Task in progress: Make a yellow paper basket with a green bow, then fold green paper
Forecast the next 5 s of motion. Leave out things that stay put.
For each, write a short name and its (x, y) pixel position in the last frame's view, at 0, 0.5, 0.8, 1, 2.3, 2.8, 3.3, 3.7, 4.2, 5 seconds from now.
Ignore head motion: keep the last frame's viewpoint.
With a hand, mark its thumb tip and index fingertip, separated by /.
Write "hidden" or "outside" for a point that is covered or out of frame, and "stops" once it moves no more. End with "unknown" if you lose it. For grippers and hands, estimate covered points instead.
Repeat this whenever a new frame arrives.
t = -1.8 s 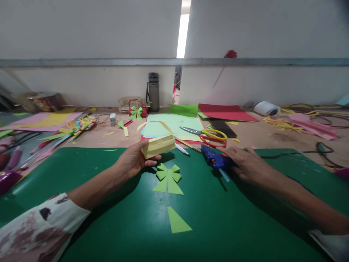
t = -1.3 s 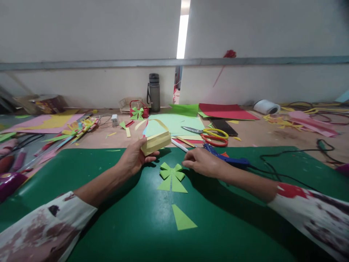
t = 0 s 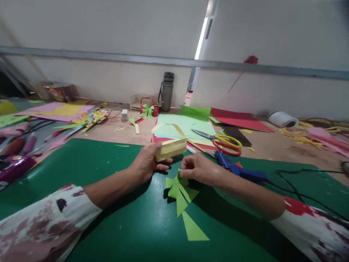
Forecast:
yellow paper basket: (171, 148) (174, 153) (174, 153) (175, 153) (179, 158) (179, 159) (180, 161) stops
green paper bow: (179, 189) (180, 175) (184, 175) (184, 172) (182, 165) (182, 166) (183, 168) (183, 169) stops
left hand: (163, 144)/(168, 144) (166, 147)/(175, 149) (166, 147)/(175, 149) (167, 148)/(175, 149) (172, 152)/(180, 152) (174, 153)/(183, 153) (175, 153)/(183, 154) (177, 155)/(185, 156) (176, 156)/(184, 161) (175, 157)/(184, 160)
right hand: (179, 174)/(184, 174) (183, 166)/(189, 166) (183, 166)/(184, 156) (184, 164)/(186, 160) (187, 158)/(192, 163) (188, 158)/(191, 164) (189, 158)/(193, 163) stops

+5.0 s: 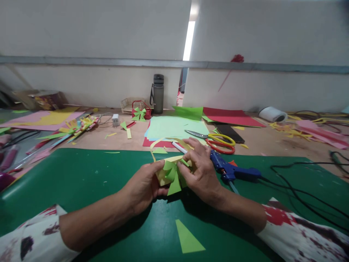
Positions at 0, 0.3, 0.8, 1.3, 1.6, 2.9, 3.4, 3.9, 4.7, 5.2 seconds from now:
yellow paper basket: (173, 167) (172, 167) (173, 167) (173, 167) (174, 167) (169, 159) (167, 159) (170, 155) hidden hidden
green paper bow: (173, 175) (173, 174) (174, 174) (175, 173) (175, 173) (166, 164) (164, 163) (167, 160) hidden hidden
left hand: (167, 161)/(176, 163) (167, 161)/(176, 163) (166, 161)/(175, 163) (165, 160)/(175, 163) (169, 159)/(176, 163) (160, 149)/(168, 154) (155, 146)/(162, 152) (152, 145)/(158, 149) (136, 152)/(141, 153) (138, 157)/(143, 158)
right hand: (183, 162)/(185, 167) (182, 162)/(184, 166) (181, 161)/(180, 152) (180, 163)/(179, 147) (181, 163)/(180, 143) (182, 164)/(179, 160) (179, 157)/(179, 155) (181, 151)/(184, 154) unknown

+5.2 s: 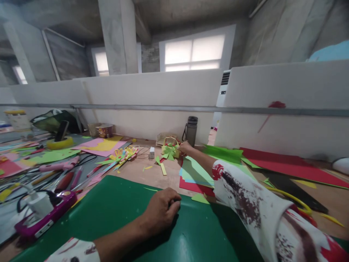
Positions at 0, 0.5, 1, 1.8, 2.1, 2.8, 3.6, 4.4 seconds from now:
left hand: (177, 204)/(182, 206) (177, 203)/(181, 206) (177, 205)/(180, 207) (190, 189)/(183, 197) (192, 193)/(186, 200) (183, 187)/(172, 195) (193, 191)/(186, 194) (194, 181)/(190, 183)

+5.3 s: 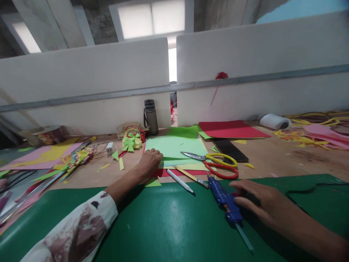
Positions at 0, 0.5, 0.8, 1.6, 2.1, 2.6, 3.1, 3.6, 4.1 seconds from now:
left hand: (161, 162)/(160, 158) (158, 154)/(155, 158) (153, 164)/(153, 162) (147, 168)/(144, 171) (150, 168)/(146, 172) (149, 171)/(150, 165) (148, 172)/(150, 169) (142, 152)/(147, 160) (144, 155)/(150, 161)

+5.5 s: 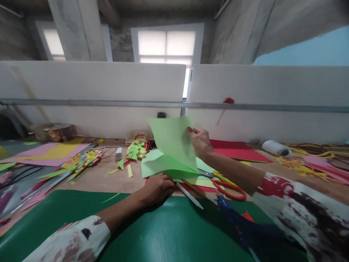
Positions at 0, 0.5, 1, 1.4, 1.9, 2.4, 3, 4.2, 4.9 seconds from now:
scissors with yellow and red handles: (221, 182) (221, 182) (221, 182) (221, 182) (221, 182) (221, 182) (221, 182) (242, 183) (244, 188)
black smartphone: (236, 171) (236, 171) (236, 171) (236, 171) (231, 166) (228, 166) (250, 173) (253, 175) (253, 175)
light green paper sheet: (174, 144) (161, 179) (167, 228) (161, 219) (162, 214) (161, 212) (159, 213) (153, 219) (138, 233)
right hand: (186, 124)/(183, 128) (188, 194)/(175, 192) outside/(197, 256) (223, 189)/(220, 181) (231, 177)/(230, 171) (235, 175)/(238, 171) (260, 184)/(263, 179) (237, 185)/(236, 178) (267, 251)/(260, 235)

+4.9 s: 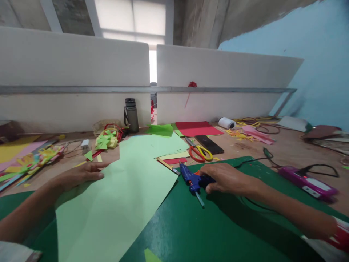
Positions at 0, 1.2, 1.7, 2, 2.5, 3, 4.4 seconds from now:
blue hot glue gun: (194, 180) (188, 155) stops
light green paper sheet: (112, 207) (108, 215) (111, 216) (115, 213) (113, 219) (120, 233) (128, 227)
white pen: (176, 171) (156, 165) (158, 146) (164, 150) stops
yellow pencil: (166, 165) (157, 159) (155, 151) (159, 151) stops
green triangular paper scrap: (152, 256) (152, 256) (152, 256) (152, 256) outside (159, 168) (167, 163)
left hand: (106, 179)/(112, 169) (101, 187)/(115, 180) (101, 186)/(115, 178) (106, 181)/(115, 173) (105, 178)/(115, 168) (116, 187)/(126, 177) (123, 179)/(129, 168)
right hand: (207, 189)/(204, 181) (160, 170)/(161, 163) (160, 158)/(160, 153) (154, 179)/(156, 178) (162, 250)/(161, 256) (170, 167)/(167, 159) (197, 230)/(200, 235)

